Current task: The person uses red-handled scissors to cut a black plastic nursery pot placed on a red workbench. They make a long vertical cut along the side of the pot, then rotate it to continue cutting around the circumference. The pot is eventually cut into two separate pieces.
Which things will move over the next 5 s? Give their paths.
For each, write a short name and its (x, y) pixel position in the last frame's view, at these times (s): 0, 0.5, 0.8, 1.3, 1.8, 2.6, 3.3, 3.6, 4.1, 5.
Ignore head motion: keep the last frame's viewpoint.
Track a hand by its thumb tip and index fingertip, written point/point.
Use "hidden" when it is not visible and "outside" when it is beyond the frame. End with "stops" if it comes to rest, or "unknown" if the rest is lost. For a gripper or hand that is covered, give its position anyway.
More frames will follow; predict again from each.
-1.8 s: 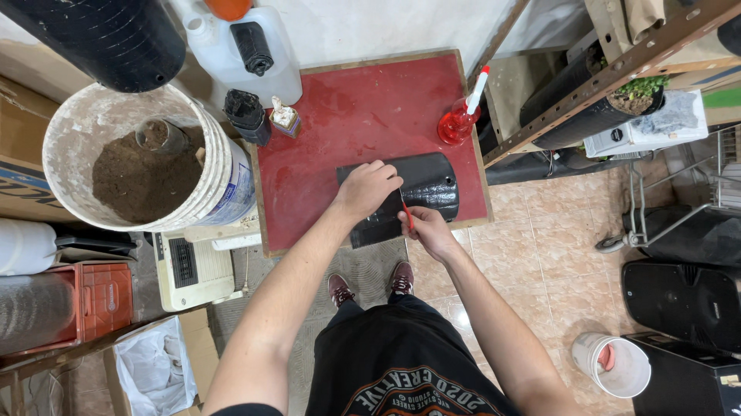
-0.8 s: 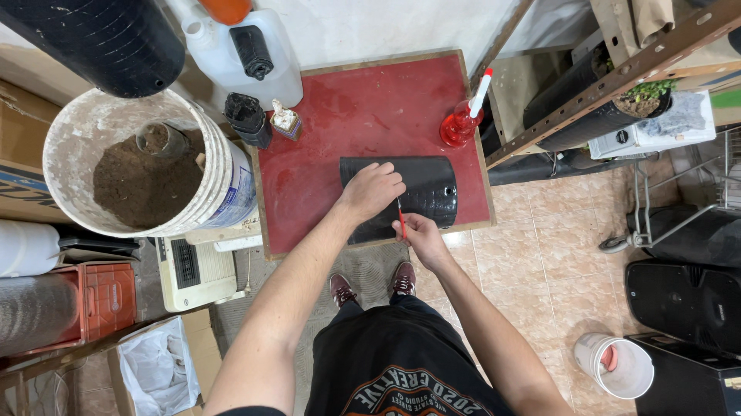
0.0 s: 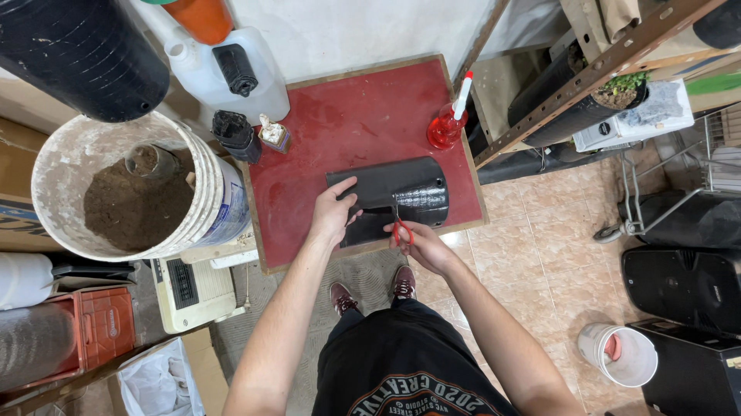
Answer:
left hand: (356, 195)/(354, 177) (366, 215)/(368, 198) (365, 217)/(368, 201) (370, 226)/(371, 201) (371, 187)/(373, 180) (375, 212)/(371, 168) (364, 180)/(367, 168) (368, 169)/(373, 156) (371, 187)/(375, 172) (364, 199)/(369, 183)
right hand: (397, 227)/(387, 229) (397, 220)/(393, 232) (393, 225)/(393, 233) (398, 216)/(392, 221) (393, 218)/(386, 221) (397, 213)/(388, 219) (399, 219)/(392, 224) (393, 213)/(385, 221) (388, 214)/(384, 224) (384, 220)/(382, 230)

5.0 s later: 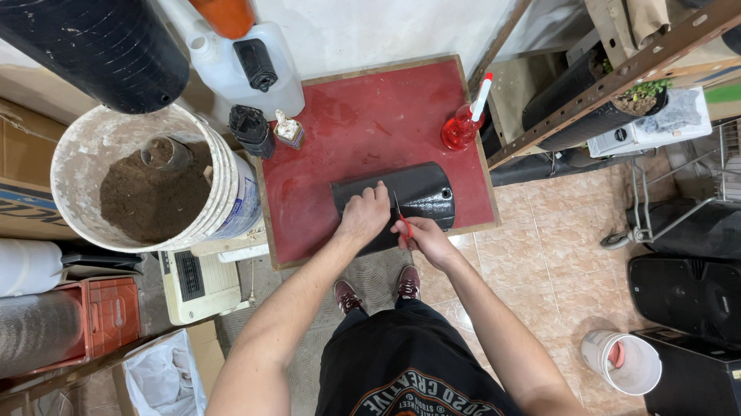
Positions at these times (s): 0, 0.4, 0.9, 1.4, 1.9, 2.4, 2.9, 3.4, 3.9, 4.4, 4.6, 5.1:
left hand: (376, 198)/(381, 182) (377, 196)/(381, 183) (373, 189)/(371, 192) (383, 193)/(383, 193) (367, 195)/(334, 189) (370, 188)/(364, 187) (365, 207)/(365, 211) (362, 209)/(361, 215) (363, 211)/(364, 216) (363, 217)/(364, 223) (369, 221)/(370, 227) (367, 226)/(366, 232)

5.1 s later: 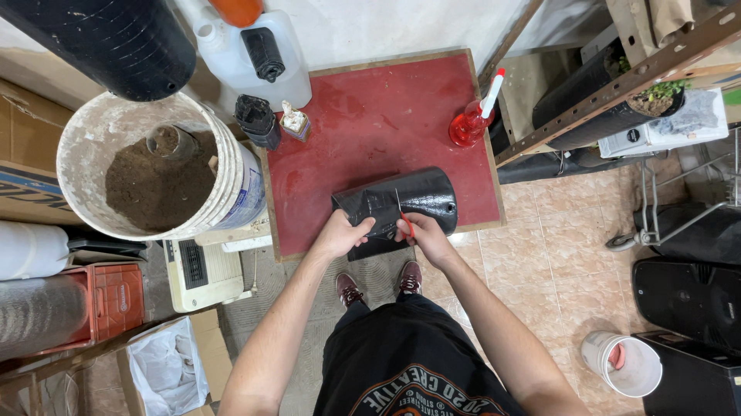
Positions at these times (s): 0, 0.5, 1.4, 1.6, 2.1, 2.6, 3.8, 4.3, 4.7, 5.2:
black plastic nursery pot: (395, 208) (393, 210) (392, 212) (393, 211) (389, 203) (394, 203) (380, 204) (375, 207) stops
red-handled scissors: (403, 218) (401, 219) (397, 224) (400, 223) (404, 224) (400, 229) (388, 232) stops
left hand: (373, 222)/(372, 229) (369, 222)/(369, 229) (370, 227)/(368, 235) (372, 224)/(370, 232) (364, 215)/(350, 215) (360, 206)/(354, 209) (351, 222)/(353, 221) (348, 220)/(342, 223) (341, 223)/(339, 233) (341, 227)/(340, 235)
right hand: (397, 220)/(394, 224) (394, 225)/(391, 227) (386, 233)/(386, 226) (387, 232)/(385, 223) (401, 224)/(394, 231) (393, 238)/(391, 236) (379, 241)/(379, 233) (380, 239)/(376, 245) (371, 242)/(372, 238) (375, 237)/(372, 238)

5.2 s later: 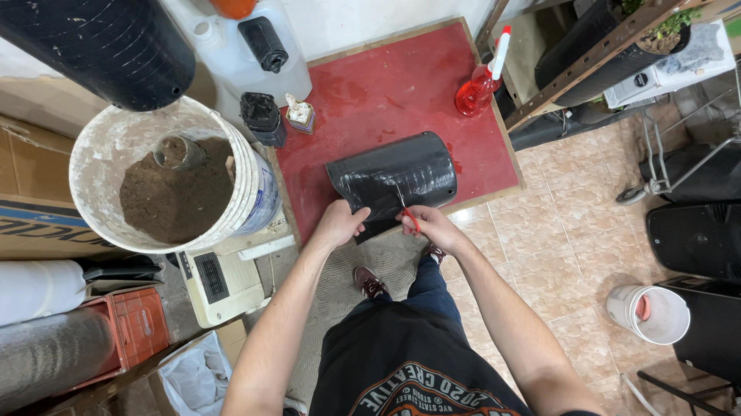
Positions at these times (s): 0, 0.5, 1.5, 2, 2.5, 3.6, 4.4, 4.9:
black plastic nursery pot: (393, 183) (391, 182) (392, 178) (391, 179) (395, 179) (401, 187) (401, 193) (403, 194)
left hand: (365, 212)/(364, 221) (366, 216)/(364, 224) (368, 204)/(363, 211) (369, 210)/(366, 222) (400, 217)/(380, 165) (382, 189)/(384, 172) stops

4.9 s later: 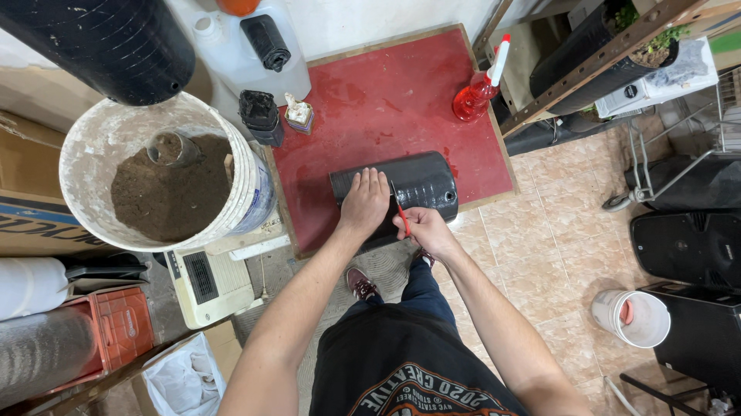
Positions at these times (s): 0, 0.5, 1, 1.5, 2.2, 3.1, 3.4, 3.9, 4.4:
black plastic nursery pot: (397, 195) (396, 197) (397, 197) (394, 195) (394, 195) (394, 200) (398, 213) (394, 196) (393, 194)
left hand: (378, 189)/(381, 173) (374, 182)/(377, 173) (380, 179)/(384, 169) (378, 180)/(382, 170) (374, 179)/(379, 167) (388, 209)/(375, 172) (377, 196)/(379, 199) (375, 186)/(378, 176) (377, 182)/(382, 166)

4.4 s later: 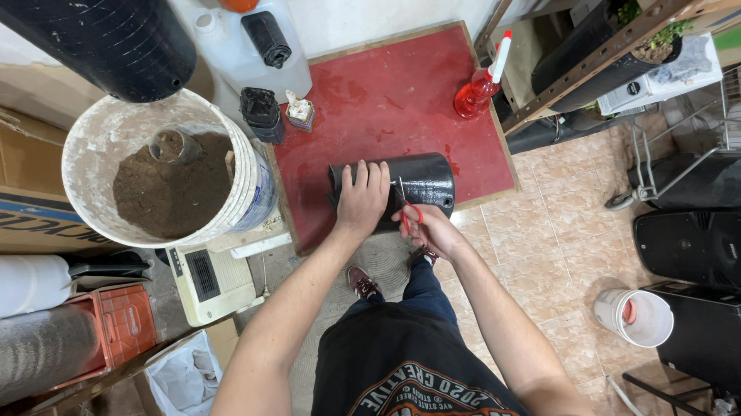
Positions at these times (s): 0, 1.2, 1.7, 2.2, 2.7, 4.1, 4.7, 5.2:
left hand: (379, 180)/(383, 164) (380, 190)/(383, 179) (383, 186)/(384, 180) (378, 181)/(375, 186) (384, 186)/(380, 188) stops
right hand: (403, 203)/(395, 216) (391, 213)/(391, 216) (390, 210)/(390, 212) (388, 212)/(388, 217) (392, 208)/(387, 216) (393, 204)/(386, 216) (390, 215)/(385, 222) (393, 207)/(390, 219)

